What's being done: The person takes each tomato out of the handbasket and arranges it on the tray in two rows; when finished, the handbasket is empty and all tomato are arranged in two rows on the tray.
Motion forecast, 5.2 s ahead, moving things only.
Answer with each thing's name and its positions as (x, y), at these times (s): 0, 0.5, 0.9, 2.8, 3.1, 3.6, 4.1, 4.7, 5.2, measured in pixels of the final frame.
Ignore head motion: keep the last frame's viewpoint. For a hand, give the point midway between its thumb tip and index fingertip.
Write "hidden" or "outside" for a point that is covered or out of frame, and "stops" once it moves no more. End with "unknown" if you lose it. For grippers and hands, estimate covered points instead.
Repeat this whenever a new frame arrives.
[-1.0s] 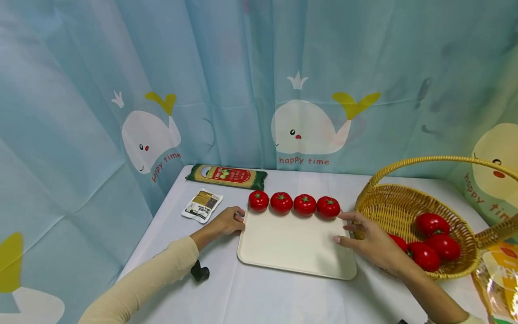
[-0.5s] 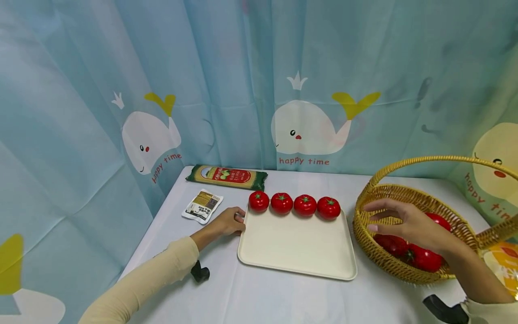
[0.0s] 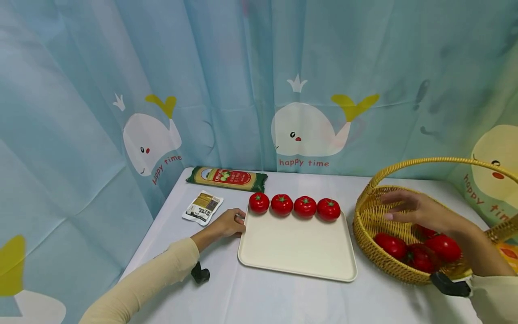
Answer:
red tomato: (427, 231) (427, 231) (427, 231) (416, 221) (407, 214) (395, 207) (388, 206) (386, 209) (385, 213)
right hand: (394, 207) (411, 201) (420, 204) (416, 216) (409, 210) (398, 205) (392, 204) (393, 206) (393, 209)

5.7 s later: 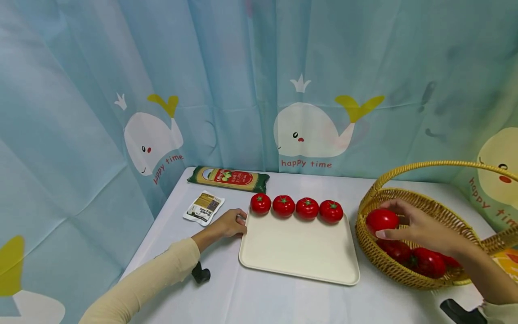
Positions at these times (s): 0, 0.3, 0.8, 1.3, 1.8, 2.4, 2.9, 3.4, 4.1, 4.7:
red tomato: (382, 222) (371, 226) (357, 230) (339, 231) (327, 229) (315, 228) (305, 225) (294, 226) (280, 225) (268, 226)
right hand: (389, 220) (376, 225) (362, 228) (341, 230) (331, 228) (320, 225) (310, 224) (300, 224) (286, 224) (273, 225)

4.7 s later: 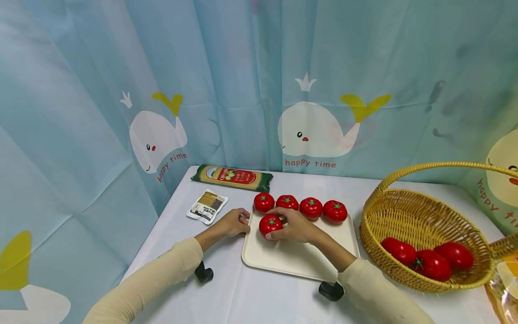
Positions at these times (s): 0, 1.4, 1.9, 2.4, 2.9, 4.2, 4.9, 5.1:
red tomato: (399, 251) (399, 251) (399, 251) (399, 251) (399, 251) (399, 251) (386, 233) (385, 231)
right hand: (277, 225) (271, 227) (274, 225) (285, 220) (314, 216) (394, 235) (393, 230) (392, 227)

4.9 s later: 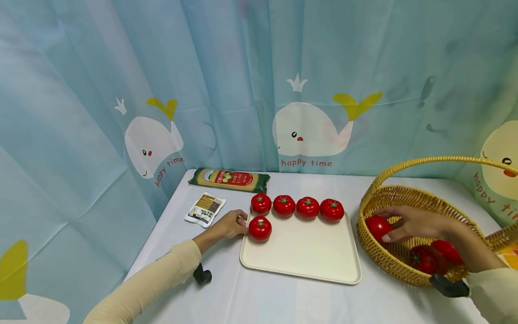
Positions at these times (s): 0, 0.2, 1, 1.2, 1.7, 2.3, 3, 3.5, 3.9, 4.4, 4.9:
red tomato: (378, 229) (377, 227) (375, 224) (375, 222) (376, 222) (376, 219) (385, 214) (390, 215) (387, 218) (374, 219) (360, 223)
right hand: (389, 227) (388, 224) (384, 218) (381, 219) (380, 222) (380, 219) (390, 211) (396, 211) (395, 216) (381, 217) (364, 220)

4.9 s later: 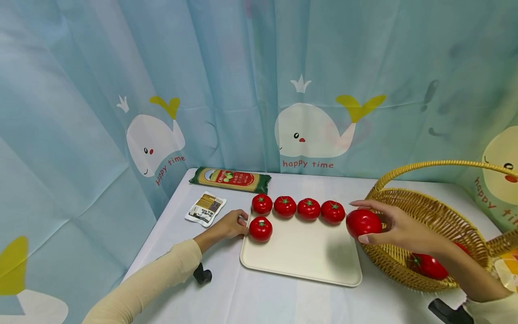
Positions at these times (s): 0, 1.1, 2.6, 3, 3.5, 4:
red tomato: (363, 225) (338, 226) (325, 235) (320, 236) (312, 237) (308, 235)
right hand: (366, 222) (340, 227) (328, 235) (321, 232) (316, 234) (311, 232)

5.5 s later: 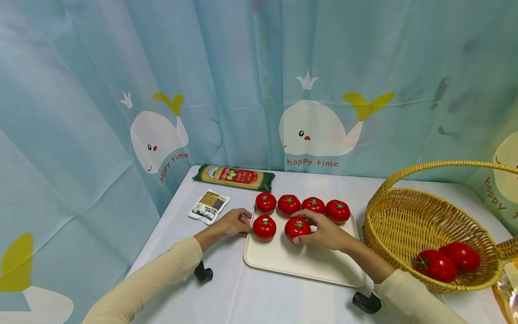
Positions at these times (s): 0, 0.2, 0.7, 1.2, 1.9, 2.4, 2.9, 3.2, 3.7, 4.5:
right hand: (303, 228) (301, 229) (300, 229) (297, 230) (296, 229) (296, 229) (304, 227) (317, 225) (359, 222) (441, 226)

